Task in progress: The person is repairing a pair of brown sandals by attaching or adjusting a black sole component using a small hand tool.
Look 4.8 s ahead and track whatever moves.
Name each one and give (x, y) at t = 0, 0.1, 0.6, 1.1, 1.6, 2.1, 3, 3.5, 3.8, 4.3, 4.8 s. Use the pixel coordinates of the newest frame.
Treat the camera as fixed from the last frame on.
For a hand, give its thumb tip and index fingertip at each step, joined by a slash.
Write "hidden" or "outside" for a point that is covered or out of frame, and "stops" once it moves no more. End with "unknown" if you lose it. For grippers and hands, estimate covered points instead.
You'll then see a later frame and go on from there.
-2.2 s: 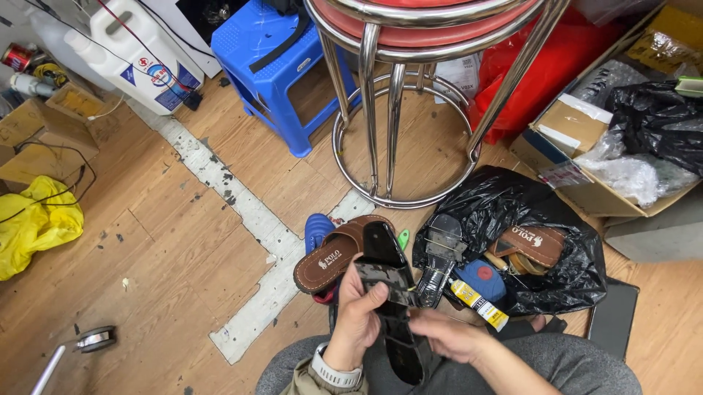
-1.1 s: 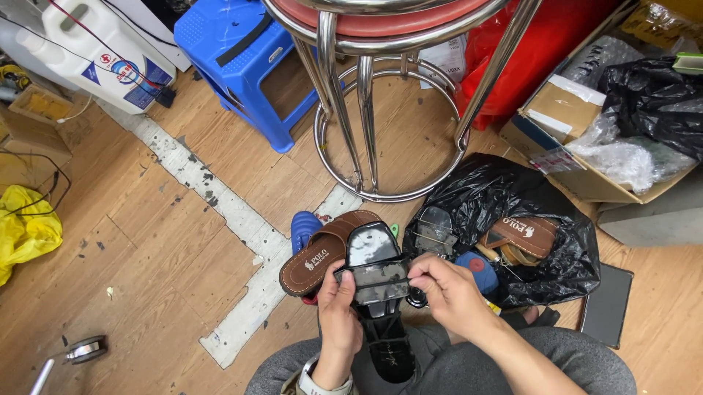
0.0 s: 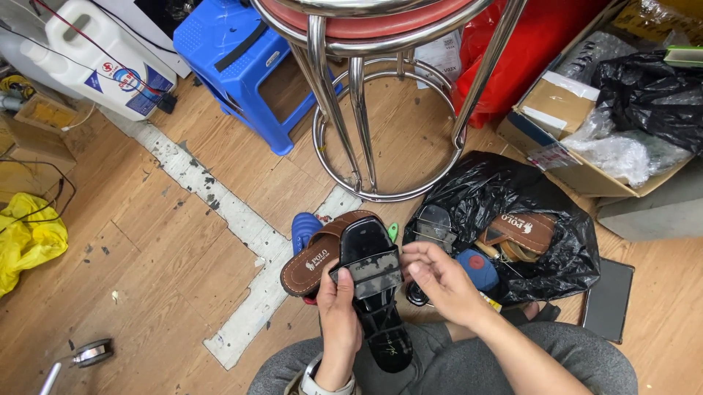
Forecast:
black sandal with grey strap: (376, 291) (385, 292) (394, 284) (409, 275) (395, 279) (402, 275) (467, 250) (387, 252) (384, 262) (399, 254) (399, 254)
black sandal with rubber bands: (431, 239) (431, 239) (431, 239) (431, 239) (431, 239) (431, 239) (431, 239) (431, 239) (440, 262) (425, 269) (412, 266)
left hand: (343, 270)/(351, 260) (346, 270)/(361, 262) (363, 268)/(361, 287) (412, 303)/(402, 275) (402, 301)/(391, 277) (395, 293)/(393, 279) (444, 332)/(441, 296) (384, 291)/(374, 281) (374, 291)/(367, 288) (422, 284)/(401, 264) (406, 289)/(388, 273)
right hand: (409, 270)/(399, 257) (401, 274)/(389, 260) (411, 260)/(401, 263) (418, 260)/(413, 241) (407, 293)/(396, 241) (419, 271)/(410, 240) (476, 252)/(469, 257) (486, 253)/(476, 255) (433, 255)/(453, 253) (453, 261)/(443, 257) (514, 261)/(492, 258)

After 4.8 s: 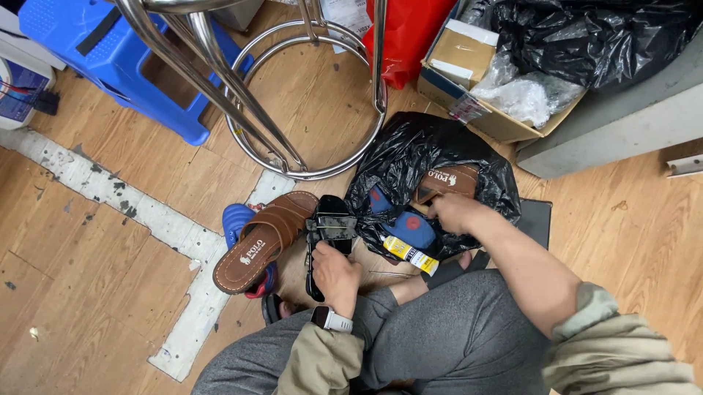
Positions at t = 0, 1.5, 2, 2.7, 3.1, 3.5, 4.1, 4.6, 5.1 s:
black sandal with rubber bands: (333, 241) (294, 277) (291, 261) (274, 262) (295, 243) (314, 235) (314, 232) (324, 241) (320, 251)
left hand: (348, 262)/(328, 250) (300, 272)/(310, 271) (297, 270)/(304, 272) (295, 266)/(311, 255) (307, 264)/(298, 250) (310, 261)/(298, 245) (303, 266)/(305, 264) (302, 263)/(305, 272) (329, 274)/(322, 277)
right hand: (446, 216)/(427, 217) (383, 271)/(389, 273) (386, 209)/(406, 218) (328, 277)/(319, 272) (334, 241)/(329, 249) (337, 250)/(337, 260) (335, 260)/(342, 269) (336, 267)/(337, 271) (346, 275)/(356, 282)

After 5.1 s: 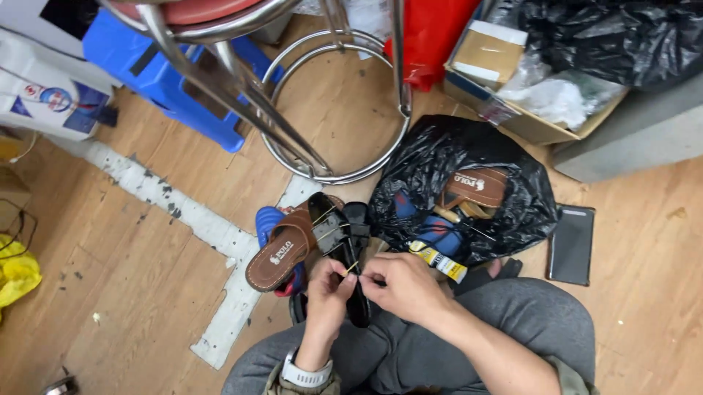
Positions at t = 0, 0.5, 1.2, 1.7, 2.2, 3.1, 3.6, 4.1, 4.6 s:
black sandal with rubber bands: (339, 252) (331, 250) (330, 255) (332, 256) (337, 259) (323, 270) (316, 269) (308, 269) (307, 268)
left hand: (351, 276)/(344, 278) (355, 282)/(343, 279) (340, 276)/(338, 267) (341, 279)/(332, 273) (344, 282)/(342, 270) (354, 288)/(335, 274) (336, 279)/(329, 275) (330, 278)/(323, 274) (327, 275)/(322, 274)
right hand: (366, 277)/(376, 285) (355, 273)/(359, 278) (353, 280)/(355, 282) (350, 273)/(358, 273) (362, 264)/(370, 279) (356, 270)/(353, 269) (352, 289)/(356, 292) (351, 292)/(363, 296) (355, 294)/(363, 298)

